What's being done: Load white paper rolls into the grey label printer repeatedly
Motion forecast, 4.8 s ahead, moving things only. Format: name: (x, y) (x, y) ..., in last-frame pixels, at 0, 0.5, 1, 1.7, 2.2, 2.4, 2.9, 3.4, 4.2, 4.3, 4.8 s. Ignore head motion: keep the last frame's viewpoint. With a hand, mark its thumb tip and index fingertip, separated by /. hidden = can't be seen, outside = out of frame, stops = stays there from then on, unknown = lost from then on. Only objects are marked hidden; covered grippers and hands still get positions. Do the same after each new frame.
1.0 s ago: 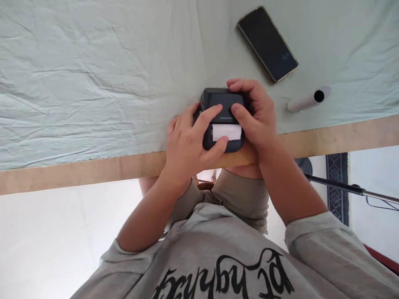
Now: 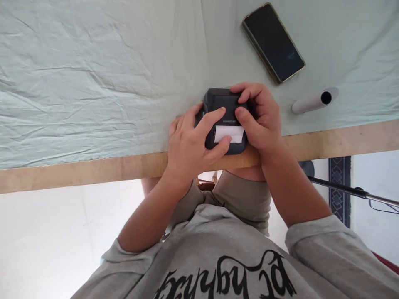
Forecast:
right hand: (236, 111)/(234, 106) (234, 108)/(237, 109) (240, 106)/(237, 110) (240, 107)/(238, 109) (247, 103)/(237, 110) (247, 103)/(238, 110) (247, 104)/(238, 112) (245, 106)/(239, 113) (236, 112)/(239, 113) (238, 106)/(238, 111) (245, 107)/(240, 112)

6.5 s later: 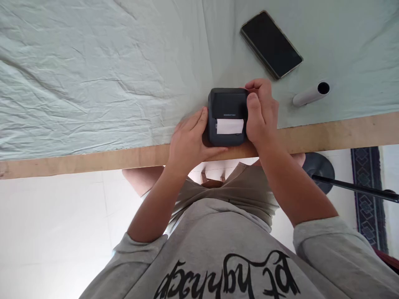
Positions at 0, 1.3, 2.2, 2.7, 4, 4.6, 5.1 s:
white paper roll with narrow core: (230, 126) (230, 126) (296, 100) (272, 102) (275, 100) stops
thin white paper roll with wide black core: (311, 94) (311, 94) (311, 94) (311, 94) (324, 83) (233, 96) (226, 112)
left hand: (227, 150)/(211, 107) (213, 131)/(211, 121) (204, 126)/(213, 122) (207, 124)/(215, 123) (211, 129)/(211, 120) stops
right hand: (250, 92)/(241, 90) (239, 90)/(244, 85) (279, 106)/(286, 101) (258, 114)/(268, 90) (317, 92)/(343, 75) (225, 104)/(229, 97) (227, 120)/(227, 125)

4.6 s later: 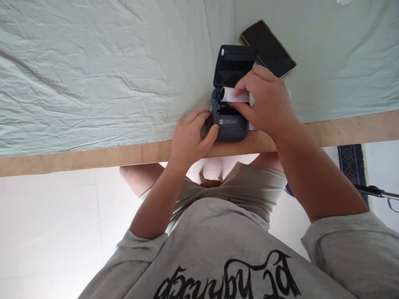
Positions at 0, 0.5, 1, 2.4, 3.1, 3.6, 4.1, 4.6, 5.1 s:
grey label printer: (229, 114) (229, 114) (229, 114) (229, 128) (234, 111) (229, 112) (229, 111) (229, 112) (229, 108)
thin white paper roll with wide black core: (234, 95) (229, 109) (231, 113) (238, 118) (232, 116) stops
left hand: (214, 125)/(213, 116) (214, 125)/(214, 117) (218, 124)/(213, 117) (254, 75)/(243, 92) (240, 67)/(246, 76) (226, 146)/(210, 104) (224, 142)/(212, 103) (223, 137)/(210, 109) (227, 137)/(210, 109)
right hand: (226, 102)/(231, 96) (230, 115)/(229, 121) (235, 135)/(228, 129) (236, 137)/(226, 128) (242, 135)/(248, 115) (239, 127)/(242, 106) (241, 126)/(240, 105) (244, 121)/(246, 111) (253, 88)/(256, 83)

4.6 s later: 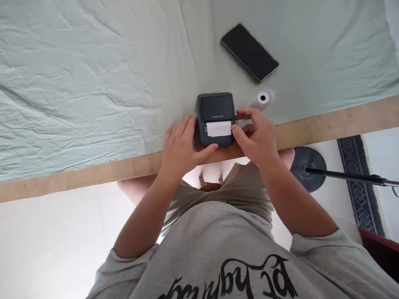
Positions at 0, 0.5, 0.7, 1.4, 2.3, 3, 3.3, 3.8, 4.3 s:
white paper roll with narrow core: (261, 100) (261, 100) (261, 100) (261, 100) (261, 100) (259, 101) (260, 103) (258, 104) (254, 105)
thin white paper roll with wide black core: (219, 129) (219, 129) (219, 129) (255, 78) (294, 93) (294, 96) stops
left hand: (213, 143)/(197, 117) (216, 144)/(198, 118) (216, 144)/(199, 117) (200, 133)/(198, 119) stops
right hand: (231, 127)/(233, 116) (233, 96)/(237, 90) (222, 102)/(223, 99) (258, 79)/(257, 46) (277, 106)/(297, 82) (248, 108)/(253, 88) (244, 112)/(258, 86) (242, 113)/(255, 85) (243, 115)/(248, 94)

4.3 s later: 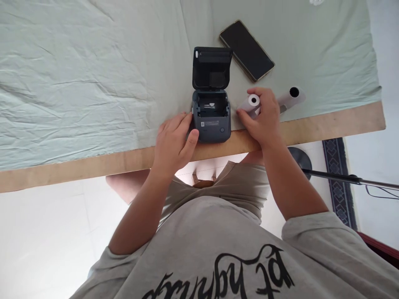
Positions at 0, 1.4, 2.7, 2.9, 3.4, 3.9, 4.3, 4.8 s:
white paper roll with narrow core: (250, 104) (222, 93) (214, 117) (215, 125) stops
left hand: (197, 130)/(196, 114) (196, 129)/(195, 115) (210, 128)/(195, 107) (210, 128)/(196, 107) (210, 129)/(194, 107) (210, 130)/(194, 104) (211, 128)/(203, 105) (210, 125)/(203, 106)
right hand: (239, 113)/(245, 93) (221, 103)/(215, 92) (225, 134)/(225, 122) (229, 114)/(235, 92) (229, 109)/(237, 67) (227, 104)/(228, 84) (222, 108)/(224, 88) (222, 110)/(223, 90)

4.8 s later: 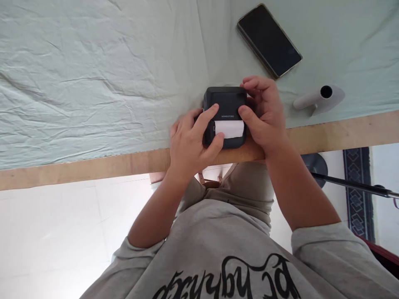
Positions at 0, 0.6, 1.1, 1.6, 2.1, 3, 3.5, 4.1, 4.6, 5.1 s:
right hand: (238, 112)/(240, 88) (240, 111)/(241, 92) (240, 109)/(239, 99) (240, 110)/(241, 107) (245, 106)/(241, 106) (252, 96)/(241, 106) (251, 101)/(245, 108) (259, 97)/(248, 109) (251, 102)/(247, 96) (247, 102)/(242, 86)

